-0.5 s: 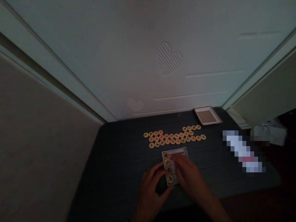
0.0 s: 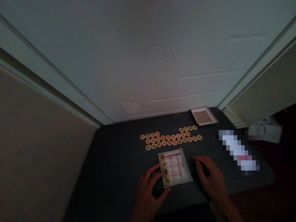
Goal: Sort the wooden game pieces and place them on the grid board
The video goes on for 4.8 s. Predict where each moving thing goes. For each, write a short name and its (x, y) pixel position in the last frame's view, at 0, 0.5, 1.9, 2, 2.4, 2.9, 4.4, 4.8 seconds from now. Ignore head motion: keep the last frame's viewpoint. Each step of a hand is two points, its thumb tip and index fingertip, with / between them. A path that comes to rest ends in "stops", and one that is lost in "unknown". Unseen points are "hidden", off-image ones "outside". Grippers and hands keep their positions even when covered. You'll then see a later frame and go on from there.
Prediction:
right hand: (198, 165)/(194, 159) (187, 168)/(183, 160) (171, 196)/(170, 184) (168, 200)/(167, 188) (164, 183)/(161, 176) (172, 160)/(168, 155) (199, 153)/(195, 151) (200, 152)/(196, 150)

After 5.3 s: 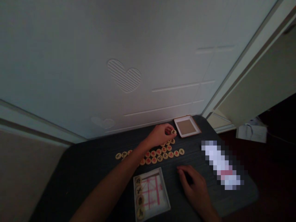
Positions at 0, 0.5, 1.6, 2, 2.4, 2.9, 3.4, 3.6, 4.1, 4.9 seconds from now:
round wooden game piece with black character: (173, 132) (142, 178) (146, 183) (143, 181) stops
left hand: (176, 136)/(174, 133) (144, 179)/(144, 178) (134, 194)/(132, 186) (138, 191)/(136, 182) (137, 192)/(139, 183) (136, 192)/(139, 182) (135, 192)/(136, 181) (136, 192)/(137, 181) (137, 195)/(143, 183) (136, 195)/(143, 182)
right hand: (181, 173)/(177, 170) (181, 174)/(178, 170) (149, 188)/(146, 185) (148, 184)/(145, 182) (147, 183)/(144, 183) (153, 186)/(149, 184) (150, 186)/(148, 185) stops

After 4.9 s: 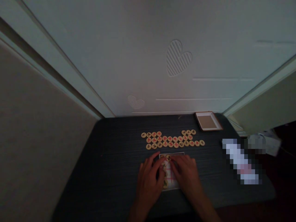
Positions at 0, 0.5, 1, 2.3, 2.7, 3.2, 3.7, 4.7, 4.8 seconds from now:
round wooden game piece with black character: (193, 132) (193, 132) (193, 132) (195, 137) (192, 159) (192, 160) (190, 164) (182, 178) (179, 179)
left hand: (160, 167)/(166, 158) (159, 167)/(164, 158) (158, 166)/(161, 157) (157, 165)/(160, 158) (157, 164)/(160, 157) (158, 164)/(160, 157) (159, 164)/(160, 157) (174, 178)/(173, 172) (178, 181)/(177, 180)
right hand: (173, 164)/(169, 160) (173, 164)/(170, 162) (195, 141)/(194, 137) (197, 142)/(197, 139) (195, 166)/(193, 161) (192, 168)/(193, 156) (192, 170)/(191, 159) (183, 186)/(181, 175) (180, 189)/(177, 180)

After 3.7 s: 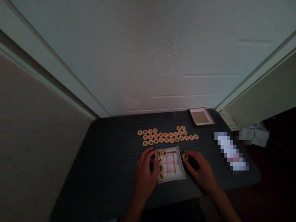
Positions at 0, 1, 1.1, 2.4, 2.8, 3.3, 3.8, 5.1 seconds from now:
round wooden game piece with black character: (185, 157) (176, 170) (174, 170) (176, 177) (177, 180) (177, 179) (175, 175) (175, 174)
left hand: (155, 159)/(157, 153) (170, 170)/(169, 165) (174, 172)/(173, 172) (172, 182)/(176, 175) (174, 183)/(175, 180) (172, 181)/(174, 178) (176, 183)/(177, 173) (174, 180)/(176, 171)
right hand: (187, 162)/(186, 153) (178, 177)/(176, 167) (176, 180)/(173, 171) (178, 182)/(173, 173) (181, 181)/(175, 175) (180, 182)/(176, 174) (178, 174)/(177, 181) (176, 172)/(177, 180)

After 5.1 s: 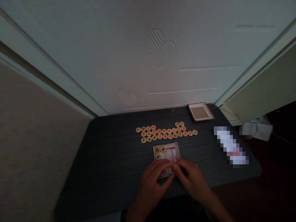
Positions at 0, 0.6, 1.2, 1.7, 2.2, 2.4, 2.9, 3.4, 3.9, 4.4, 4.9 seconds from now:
round wooden game piece with black character: (172, 169) (169, 154) (169, 148) stops
left hand: (172, 175)/(173, 167) (169, 159)/(169, 152) (170, 151)/(170, 146) (170, 151)/(171, 147) (170, 152)/(171, 149) (170, 152)/(172, 149) (170, 154)/(171, 149) (168, 153)/(168, 147) (168, 153)/(167, 146) (154, 160)/(155, 151) (154, 160)/(156, 153)
right hand: (173, 167)/(175, 175) (182, 157)/(180, 150) (182, 161)/(178, 147) (182, 162)/(178, 149) (182, 162)/(178, 149) (182, 162)/(178, 149) (182, 162)/(178, 150) (182, 162)/(177, 151) (181, 160)/(177, 151) (180, 159)/(177, 152) (186, 124)/(184, 120)

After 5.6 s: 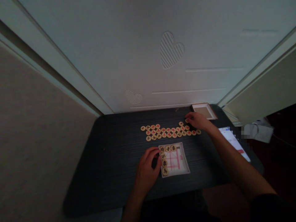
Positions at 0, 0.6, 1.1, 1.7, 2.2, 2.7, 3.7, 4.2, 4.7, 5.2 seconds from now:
round wooden game piece with black character: (187, 120) (187, 116) (190, 144) (188, 148) stops
left hand: (159, 158)/(161, 152) (159, 157)/(161, 152) (159, 157)/(161, 151) (162, 160)/(162, 147) (162, 157)/(160, 145) (162, 158)/(161, 146) (160, 158)/(160, 147) (162, 162)/(160, 150) (162, 162)/(161, 150) (165, 162)/(167, 155)
right hand: (187, 120)/(186, 118) (186, 119)/(184, 116) (190, 145)/(188, 144) (189, 150)/(186, 145) (188, 150)/(186, 145) (188, 150)/(186, 146) (189, 150)/(186, 145) (189, 150)/(186, 145) (189, 150)/(186, 145) (190, 150)/(188, 146)

